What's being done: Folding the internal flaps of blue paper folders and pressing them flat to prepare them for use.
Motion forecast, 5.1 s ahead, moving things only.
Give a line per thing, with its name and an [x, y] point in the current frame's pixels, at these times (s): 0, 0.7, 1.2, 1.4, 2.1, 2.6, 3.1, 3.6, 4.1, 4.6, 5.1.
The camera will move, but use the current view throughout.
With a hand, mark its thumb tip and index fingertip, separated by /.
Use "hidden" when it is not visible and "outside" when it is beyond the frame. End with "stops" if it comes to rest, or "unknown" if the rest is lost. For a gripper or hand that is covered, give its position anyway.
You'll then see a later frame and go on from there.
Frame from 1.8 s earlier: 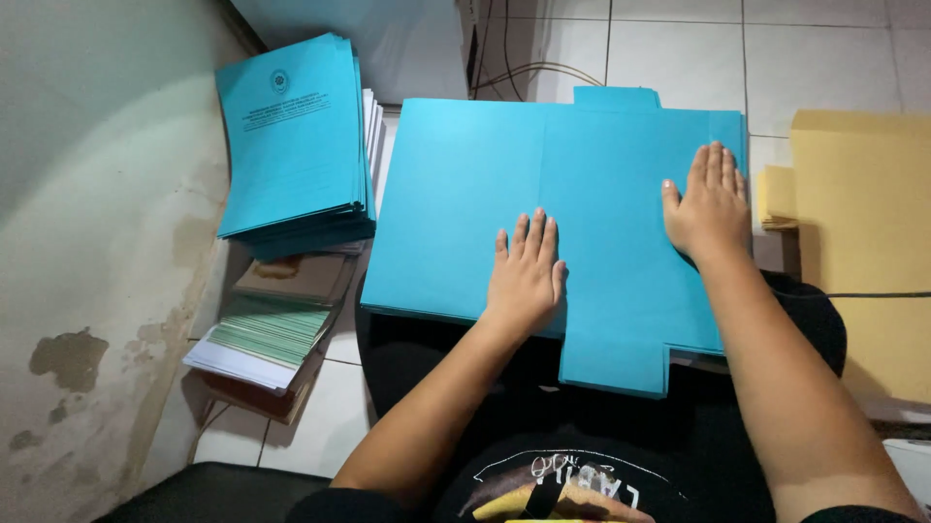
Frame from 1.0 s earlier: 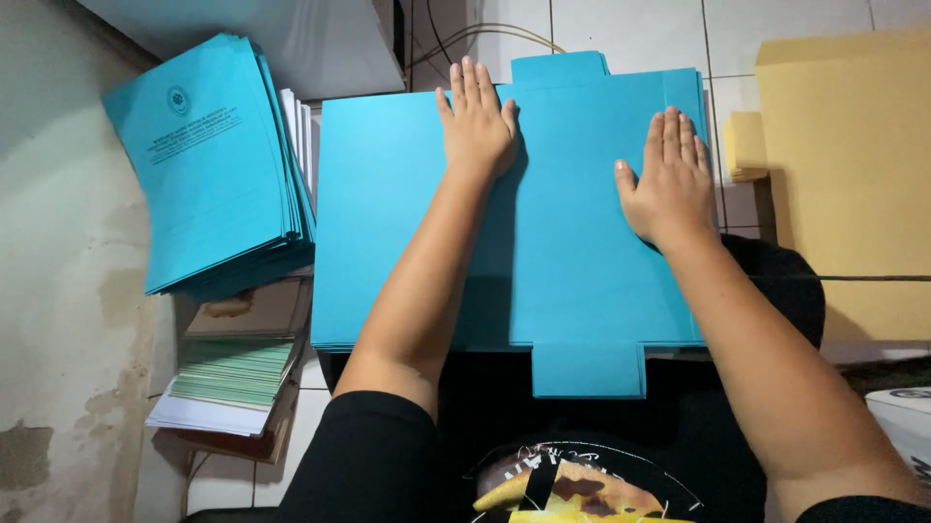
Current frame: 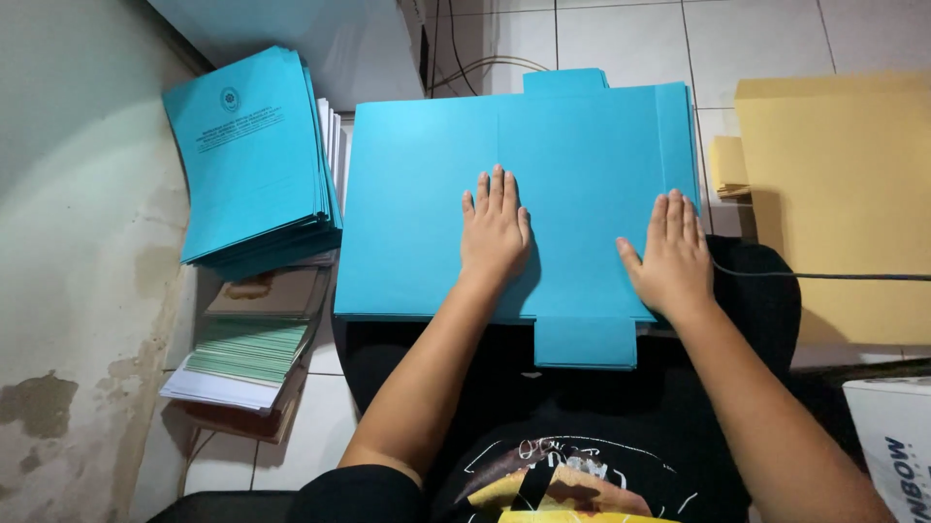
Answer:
blue paper folder: [516, 206] [516, 210] [515, 213] [524, 207] [506, 234] [500, 230] stops
left hand: [523, 212]/[509, 177] [533, 214]/[513, 179] [566, 125]/[555, 89] [506, 128]/[487, 96] [477, 302]/[462, 285] [440, 332]/[441, 275] [417, 302]/[407, 263] [299, 229]/[284, 214] [309, 218]/[291, 210] [308, 216]/[286, 214] [310, 206]/[303, 215]
right hand: [619, 246]/[659, 202] [615, 142]/[648, 108] [616, 158]/[647, 121] [622, 151]/[656, 114] [405, 227]/[423, 177] [481, 184]/[515, 146] [403, 226]/[406, 187] [373, 242]/[366, 205] stops

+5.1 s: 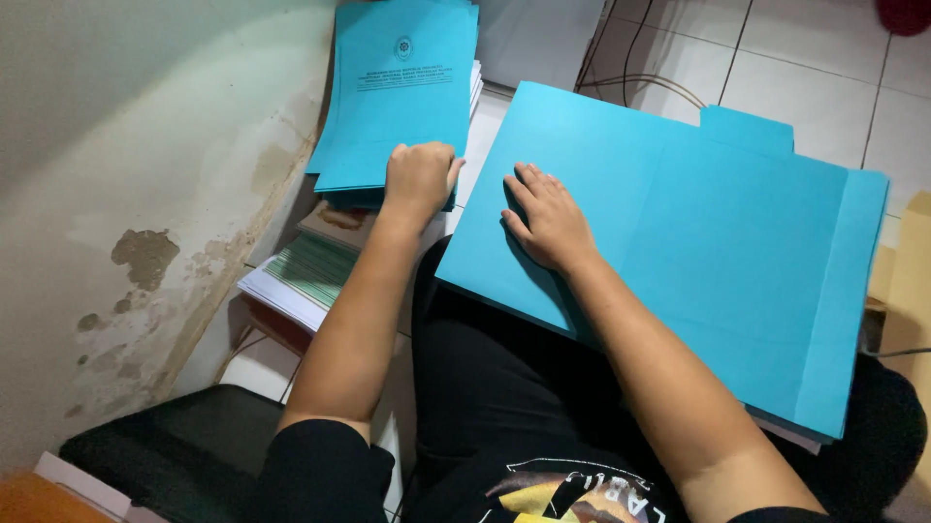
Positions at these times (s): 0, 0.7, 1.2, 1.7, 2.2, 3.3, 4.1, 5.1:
blue paper folder: [399, 99] [398, 96] [395, 89] [394, 88] [394, 87] [750, 236] [641, 241] [638, 237]
left hand: [455, 163]/[444, 168] [448, 185]/[444, 171] [454, 158]/[448, 158] [453, 174]/[454, 161] [446, 163]/[444, 149] [692, 318]/[697, 290] [642, 254]/[653, 209] [642, 254]/[658, 217]
right hand: [504, 214]/[507, 178] [503, 211]/[506, 176] [503, 212]/[507, 176] [504, 210]/[509, 175] [505, 212]/[510, 178] [808, 297]/[836, 256] [787, 319]/[840, 287] [784, 311]/[831, 286]

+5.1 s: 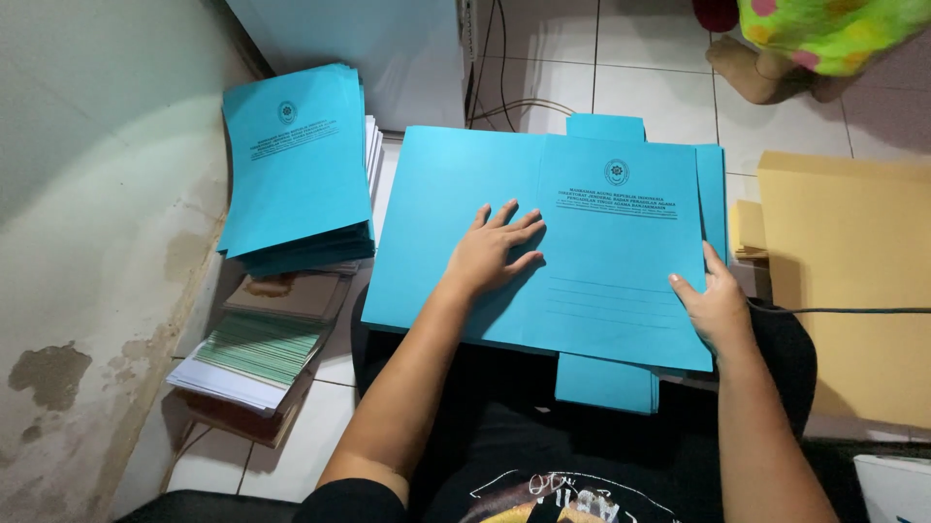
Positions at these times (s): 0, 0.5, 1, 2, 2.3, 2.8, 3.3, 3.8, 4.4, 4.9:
left hand: [540, 255]/[545, 219] [541, 257]/[539, 225] [531, 250]/[541, 223] [421, 184]/[425, 170] [543, 212]/[542, 187] [548, 214]/[542, 184] stops
right hand: [670, 276]/[701, 244] [695, 277]/[712, 249] [649, 230]/[628, 198] [526, 298]/[533, 252] [533, 292]/[532, 255] [593, 273]/[621, 237] [645, 286]/[675, 251] [652, 189]/[678, 163] [633, 240]/[660, 196] [641, 364]/[634, 265]

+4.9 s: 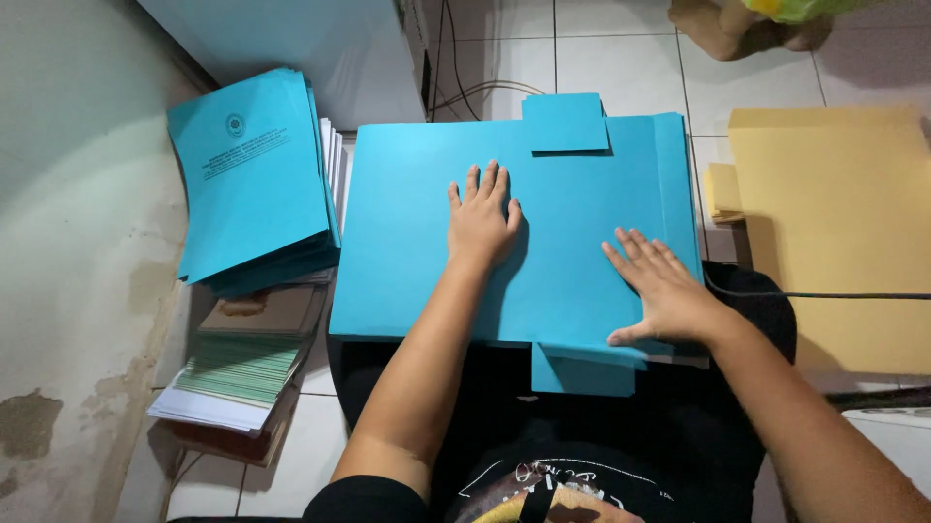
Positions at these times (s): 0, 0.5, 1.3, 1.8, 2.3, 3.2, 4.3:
left hand: [514, 203]/[502, 170] [515, 206]/[501, 171] [515, 212]/[500, 178] [517, 211]/[500, 176] [533, 264]/[517, 222] [526, 145]/[497, 114] [519, 221]/[501, 189]
right hand: [620, 345]/[604, 246] [550, 324]/[561, 245] [527, 147]/[557, 130] [588, 154]/[619, 127] [604, 214]/[642, 177] [608, 221]/[646, 182] [563, 284]/[598, 241]

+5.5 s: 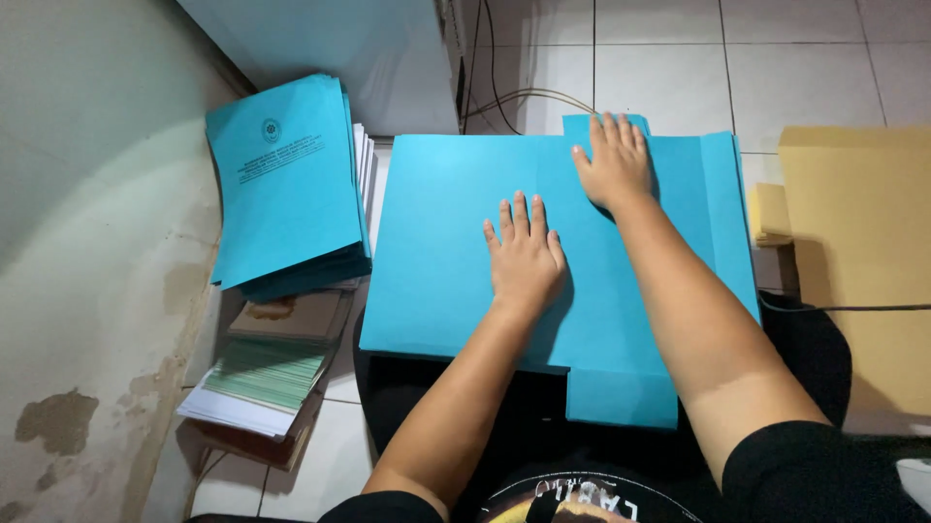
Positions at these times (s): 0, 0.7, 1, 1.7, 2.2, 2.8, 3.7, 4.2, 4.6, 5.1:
left hand: [553, 235]/[534, 201] [566, 243]/[551, 207] [580, 225]/[564, 189] [555, 186]/[535, 152] [565, 318]/[546, 273] [569, 170]/[551, 138] [558, 165]/[543, 136] [557, 168]/[542, 139] [564, 182]/[551, 148] [520, 337]/[531, 297]
right hand: [575, 151]/[596, 125] [646, 202]/[681, 168] [643, 203]/[679, 169] [642, 206]/[678, 171] [649, 201]/[686, 167] [626, 194]/[665, 157] [637, 298]/[670, 246] [605, 341]/[647, 288] [622, 328]/[672, 281] [596, 315]/[634, 268]

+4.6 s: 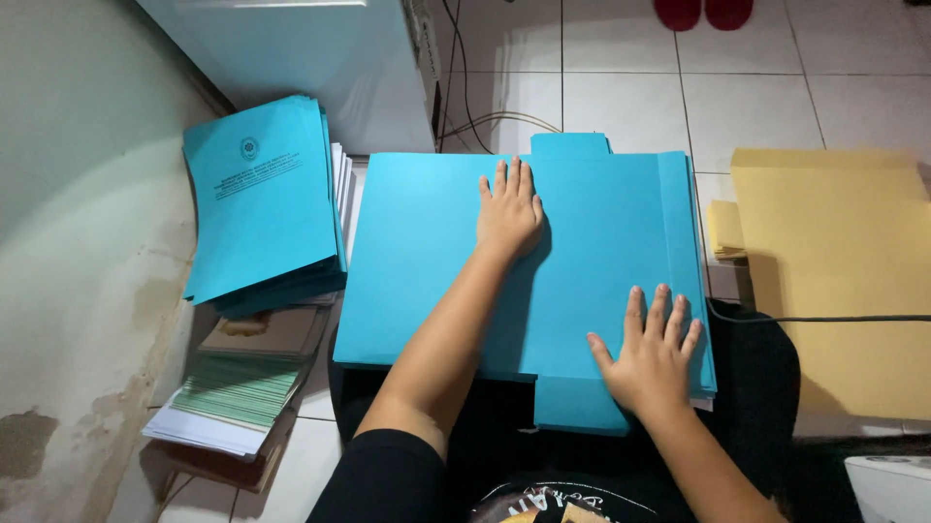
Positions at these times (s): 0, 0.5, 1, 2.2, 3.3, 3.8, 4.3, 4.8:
blue paper folder: [262, 198] [262, 198] [241, 193] [519, 257] stops
left hand: [536, 200]/[524, 168] [495, 348]/[505, 309] [333, 262]/[312, 238] [513, 273]/[517, 245] [519, 298]/[513, 242] [524, 307]/[517, 242] [527, 304]/[520, 241] [520, 272]/[522, 244]
right hand: [593, 338]/[638, 293] [568, 326]/[603, 281] [415, 293]/[416, 248] [679, 277]/[694, 240] [670, 285]/[683, 244] [670, 286]/[684, 255] [678, 286]/[683, 254] [679, 257]/[641, 236]

